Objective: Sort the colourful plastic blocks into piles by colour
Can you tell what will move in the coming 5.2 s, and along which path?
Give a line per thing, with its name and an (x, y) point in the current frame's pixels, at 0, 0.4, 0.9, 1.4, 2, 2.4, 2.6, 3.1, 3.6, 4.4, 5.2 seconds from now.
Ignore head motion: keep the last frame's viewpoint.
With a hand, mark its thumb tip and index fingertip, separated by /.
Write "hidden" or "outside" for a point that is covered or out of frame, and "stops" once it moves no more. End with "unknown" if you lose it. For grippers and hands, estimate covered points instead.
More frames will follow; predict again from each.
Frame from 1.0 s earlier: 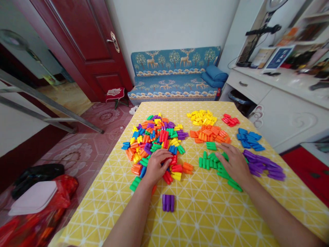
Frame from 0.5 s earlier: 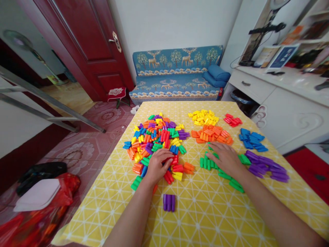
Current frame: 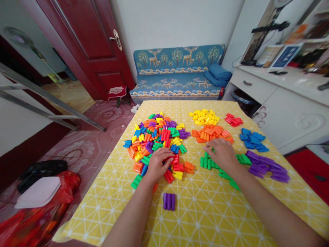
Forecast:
green plastic block: (183, 149) (183, 150) (207, 147) (215, 149) (213, 151) stops
blue plastic block: (175, 149) (175, 149) (175, 149) (175, 149) (175, 149) (175, 149) (175, 149) (175, 149) (174, 150) (174, 155) (163, 148)
left hand: (173, 159)/(177, 157) (173, 158)/(177, 156) (173, 159)/(177, 157) (173, 158)/(177, 157) (173, 158)/(176, 157) (172, 158)/(176, 157) (172, 158)/(176, 157) (173, 158)/(176, 157) (173, 158)/(175, 157) (172, 159)/(175, 150) (162, 151)/(163, 147)
right hand: (204, 148)/(206, 149) (185, 155)/(178, 147) (206, 150)/(204, 142) (207, 147)/(207, 149) (174, 164)/(174, 149) (172, 164)/(172, 151) (172, 164)/(172, 153) (172, 164)/(172, 154) (173, 164)/(173, 154) (176, 165)/(174, 156) (174, 167)/(173, 152)

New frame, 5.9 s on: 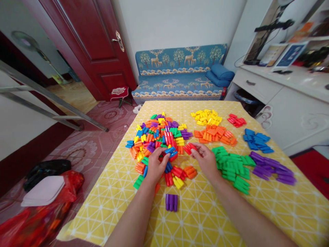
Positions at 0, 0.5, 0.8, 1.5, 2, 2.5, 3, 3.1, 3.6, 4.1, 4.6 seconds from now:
red plastic block: (190, 148) (236, 126) (233, 124) (228, 120) stops
blue plastic block: (171, 152) (172, 153) (172, 153) (173, 153) (175, 156) (183, 153) (177, 157) (177, 157) (176, 158) (177, 160) (176, 163)
left hand: (169, 154)/(169, 151) (170, 154)/(170, 151) (171, 155)/(170, 152) (171, 155)/(171, 152) (173, 158)/(175, 153) (172, 157)/(175, 154) (172, 158)/(176, 152) (172, 158)/(176, 153) (172, 157)/(176, 151) (173, 158)/(177, 152) (172, 157)/(174, 153)
right hand: (193, 149)/(192, 144) (238, 121)/(239, 124) (235, 123)/(235, 125) (194, 143)/(191, 138) (177, 160)/(175, 153) (185, 156)/(183, 151) (184, 156)/(184, 145) (183, 156)/(180, 148) (181, 158)/(175, 153) (181, 158)/(177, 155) (182, 155)/(181, 145)

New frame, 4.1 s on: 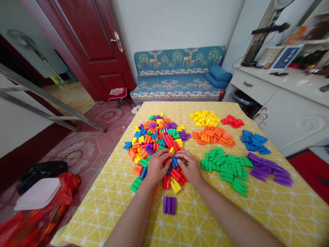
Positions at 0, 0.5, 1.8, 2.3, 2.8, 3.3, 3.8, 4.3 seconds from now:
red plastic block: hidden hidden (171, 151) (173, 154) (169, 152) (160, 148) (175, 157) (176, 154)
left hand: (171, 159)/(175, 154) (170, 158)/(172, 154) (171, 158)/(170, 147) (170, 157)/(170, 148) (170, 158)/(162, 141) (162, 151)/(162, 148) (171, 161)/(178, 161) (172, 160)/(176, 160)
right hand: (179, 159)/(175, 157) (180, 157)/(179, 147) (173, 160)/(171, 147) (173, 161)/(171, 152) (175, 164)/(176, 169) (177, 160)/(178, 165) (174, 162)/(173, 151) (178, 157)/(177, 153)

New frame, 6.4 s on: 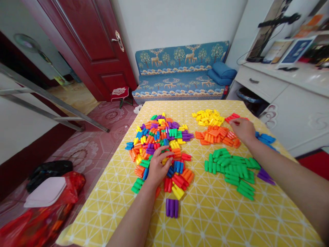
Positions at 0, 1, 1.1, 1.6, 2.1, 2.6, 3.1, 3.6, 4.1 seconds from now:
green plastic block: (173, 132) (173, 132) (173, 132) (176, 129) (177, 128) (178, 129) (179, 131) (182, 140) (178, 138)
left hand: (171, 158)/(174, 154) (171, 147)/(177, 141) (172, 147)/(178, 142) (179, 149)/(182, 138) (177, 142)/(181, 134) (178, 144)/(183, 134) (176, 144)/(178, 133) (173, 153)/(179, 139) (175, 152)/(179, 141)
right hand: (229, 123)/(229, 123) (183, 151)/(181, 145) (184, 150)/(182, 143) (180, 154)/(180, 141) (185, 150)/(185, 141) (185, 150)/(184, 140) (183, 150)/(183, 141) (181, 148)/(181, 143) (180, 150)/(180, 143)

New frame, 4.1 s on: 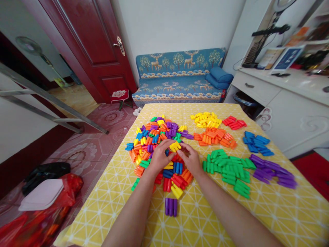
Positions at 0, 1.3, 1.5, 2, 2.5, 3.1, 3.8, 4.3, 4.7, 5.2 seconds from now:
yellow plastic block: (175, 146) (211, 126) (215, 123) (215, 123) (215, 123) (215, 123) (215, 123) (215, 123) hidden hidden
left hand: (175, 153)/(178, 142) (172, 151)/(176, 149) (172, 151)/(176, 149) (171, 150)/(175, 147) stops

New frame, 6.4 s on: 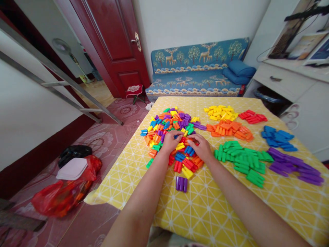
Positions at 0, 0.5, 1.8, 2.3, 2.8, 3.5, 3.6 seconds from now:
green plastic block: (190, 128) (190, 128) (191, 129) (217, 131) (233, 142) (222, 141) (222, 141)
right hand: (189, 140)/(188, 138) (190, 140)/(188, 138) (191, 135)/(188, 128) (214, 136)/(214, 132) (225, 140)/(227, 144) (187, 148)/(185, 138) (189, 146)/(185, 139)

